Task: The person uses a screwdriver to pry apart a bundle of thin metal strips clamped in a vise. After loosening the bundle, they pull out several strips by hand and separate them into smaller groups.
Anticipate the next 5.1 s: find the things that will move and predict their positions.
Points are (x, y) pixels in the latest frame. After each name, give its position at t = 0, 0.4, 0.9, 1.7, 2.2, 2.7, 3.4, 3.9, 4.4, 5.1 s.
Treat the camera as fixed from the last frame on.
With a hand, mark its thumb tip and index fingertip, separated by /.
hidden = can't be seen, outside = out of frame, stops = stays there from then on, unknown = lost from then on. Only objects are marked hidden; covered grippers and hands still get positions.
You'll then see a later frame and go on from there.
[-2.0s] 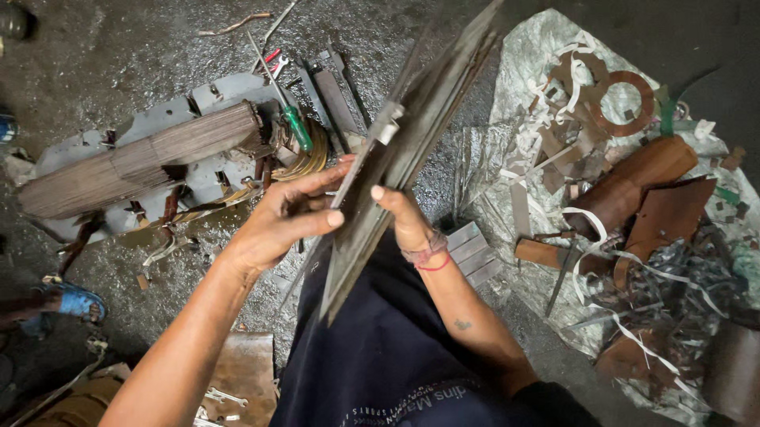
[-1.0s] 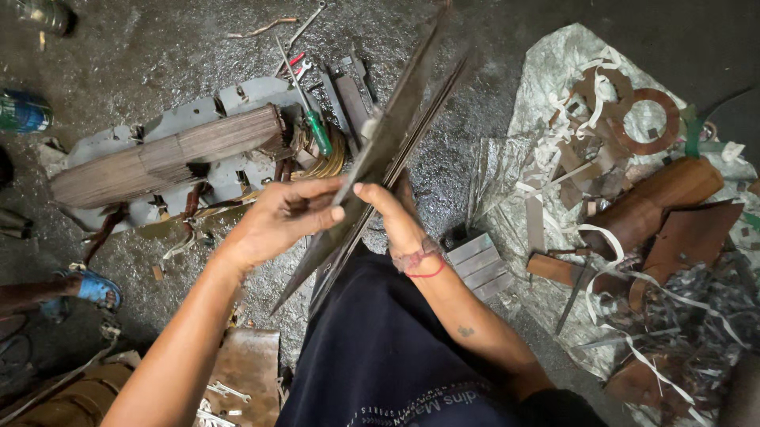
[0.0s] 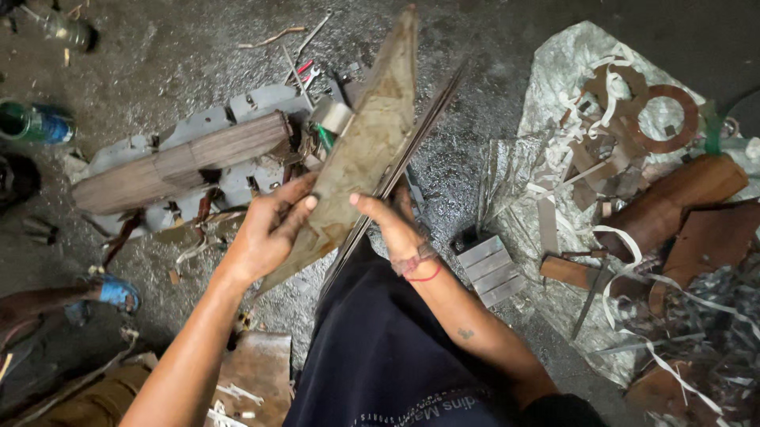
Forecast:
bundle of thin pointed metal sheets: (362, 166) (387, 154) (425, 160) (412, 157) (418, 156) (408, 156) (424, 157) (422, 161) (408, 163) (381, 184)
left hand: (313, 202)/(315, 177) (322, 176)/(337, 156) (334, 172)/(346, 151) (322, 165)/(333, 141) (373, 197)/(381, 165) (307, 243)/(324, 200) (279, 276)/(324, 239) (270, 292)/(313, 243) (249, 299)/(299, 240) (331, 251)/(348, 205)
right hand: (356, 199)/(372, 159) (388, 184)/(378, 159) (444, 205)/(434, 177) (416, 201)/(400, 178) (413, 161)/(407, 153) (434, 132)/(423, 135) (413, 155)/(399, 156) (397, 166)/(382, 154) (383, 180)/(391, 153) (369, 194)/(379, 164)

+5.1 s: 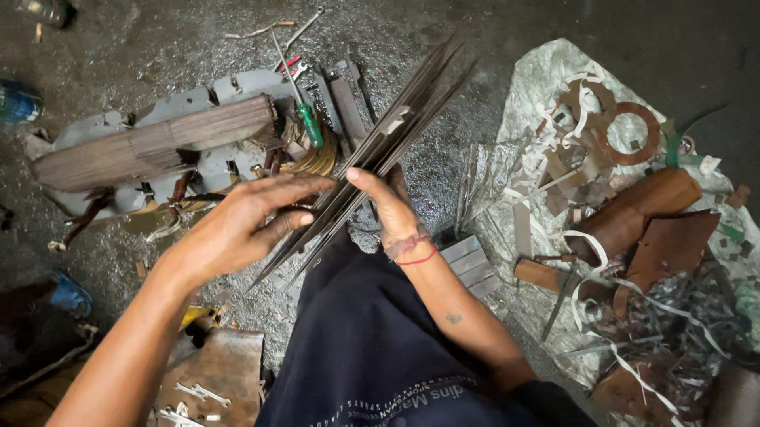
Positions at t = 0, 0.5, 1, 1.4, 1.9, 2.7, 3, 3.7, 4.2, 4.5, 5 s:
bundle of thin pointed metal sheets: (366, 164) (374, 159) (389, 156) (394, 156) (386, 166) (375, 165) (376, 163) (389, 164) (412, 161) (415, 164) (425, 165)
left hand: (314, 223)/(332, 180) (322, 221)/(335, 183) (332, 268)/(360, 176) (329, 279)/(367, 173) (337, 230)/(363, 188) (309, 223)/(335, 182) (316, 214)/(331, 180) (327, 177)/(329, 167) (360, 211)/(369, 193) (357, 195)/(365, 177) (371, 191)/(377, 179)
right hand: (353, 175)/(364, 149) (369, 169)/(356, 160) (395, 158)/(379, 150) (389, 169)/(374, 156) (377, 176)/(360, 162) (353, 191)/(360, 154) (351, 191)/(359, 153) (378, 197)/(365, 188) (394, 196)/(387, 151) (413, 197)/(397, 171) (417, 194)/(405, 163)

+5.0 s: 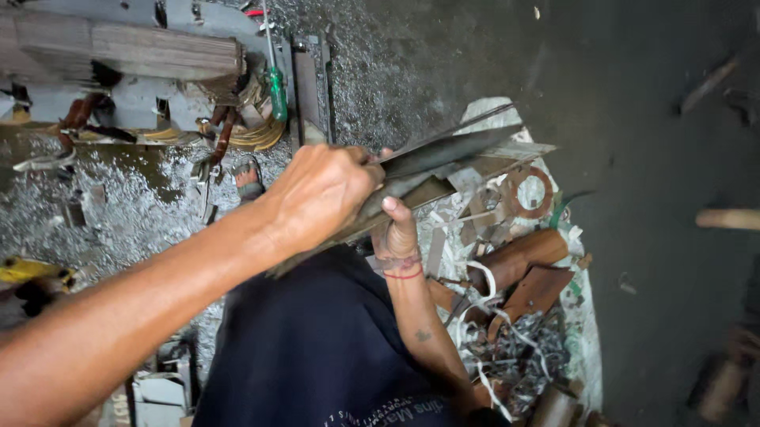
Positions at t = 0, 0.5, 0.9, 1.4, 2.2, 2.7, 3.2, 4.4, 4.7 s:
bundle of thin pointed metal sheets: (410, 180) (394, 169) (386, 168) (378, 165) (389, 161) (397, 169) (393, 174) (430, 180) (410, 172)
left hand: (358, 192)/(366, 182) (337, 149)/(323, 148) (327, 143)/(315, 141) (310, 128)/(316, 130) (338, 160)/(336, 149) (349, 190)/(356, 173) (347, 171)/(365, 164) (361, 194)/(378, 179) (366, 182)/(365, 177)
right hand: (389, 205)/(381, 170) (385, 219)/(377, 189) (392, 220)/(383, 187) (410, 212)/(397, 169) (391, 178)/(367, 163) (363, 177)/(357, 162) (378, 195)/(365, 177) (403, 194)/(393, 174) (389, 180)/(376, 171)

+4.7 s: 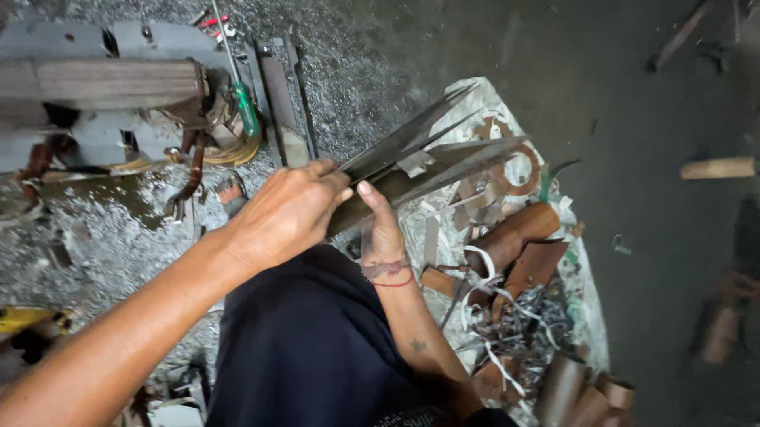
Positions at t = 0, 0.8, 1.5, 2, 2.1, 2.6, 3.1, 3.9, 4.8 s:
bundle of thin pointed metal sheets: (386, 178) (373, 178) (388, 187) (395, 208) (396, 215) (394, 194) (398, 178) (387, 195) (362, 205)
left hand: (341, 198)/(340, 192) (341, 203)/(339, 182) (348, 229)/(349, 205) (361, 253)/(368, 237) (371, 249)/(384, 229) (366, 256)/(358, 182) (350, 248)/(368, 157) (356, 262)/(369, 183) (365, 255)/(356, 186)
right hand: (367, 187)/(353, 179) (353, 189)/(340, 178) (359, 188)/(345, 181) (396, 204)/(375, 195) (411, 212)/(386, 198) (411, 206)/(380, 164) (396, 204)/(373, 151) (416, 229)/(428, 187) (367, 207)/(352, 185)

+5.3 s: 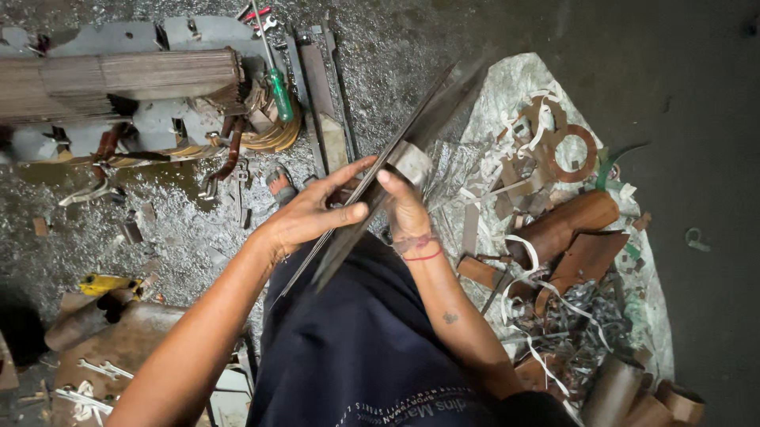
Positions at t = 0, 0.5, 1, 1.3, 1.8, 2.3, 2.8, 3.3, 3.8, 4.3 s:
bundle of thin pointed metal sheets: (380, 178) (367, 170) (364, 160) (359, 167) (356, 170) (357, 156) (371, 160) (393, 101) (440, 151) (418, 157)
left hand: (366, 213)/(374, 159) (358, 194)/(360, 156) (335, 177)/(358, 160) (341, 177)/(356, 162) (343, 189)/(342, 157) (344, 201)/(339, 149) (341, 201)/(343, 150) (382, 127)/(374, 54) (419, 186)/(412, 133) (412, 187)/(402, 148)
right hand: (385, 177)/(378, 159) (375, 164)/(368, 148) (357, 155)/(363, 148) (355, 163)/(358, 164) (355, 168)/(349, 157) (347, 165)/(346, 149) (365, 182)/(356, 159) (415, 106)/(426, 88) (460, 180)/(445, 171) (440, 176)/(421, 169)

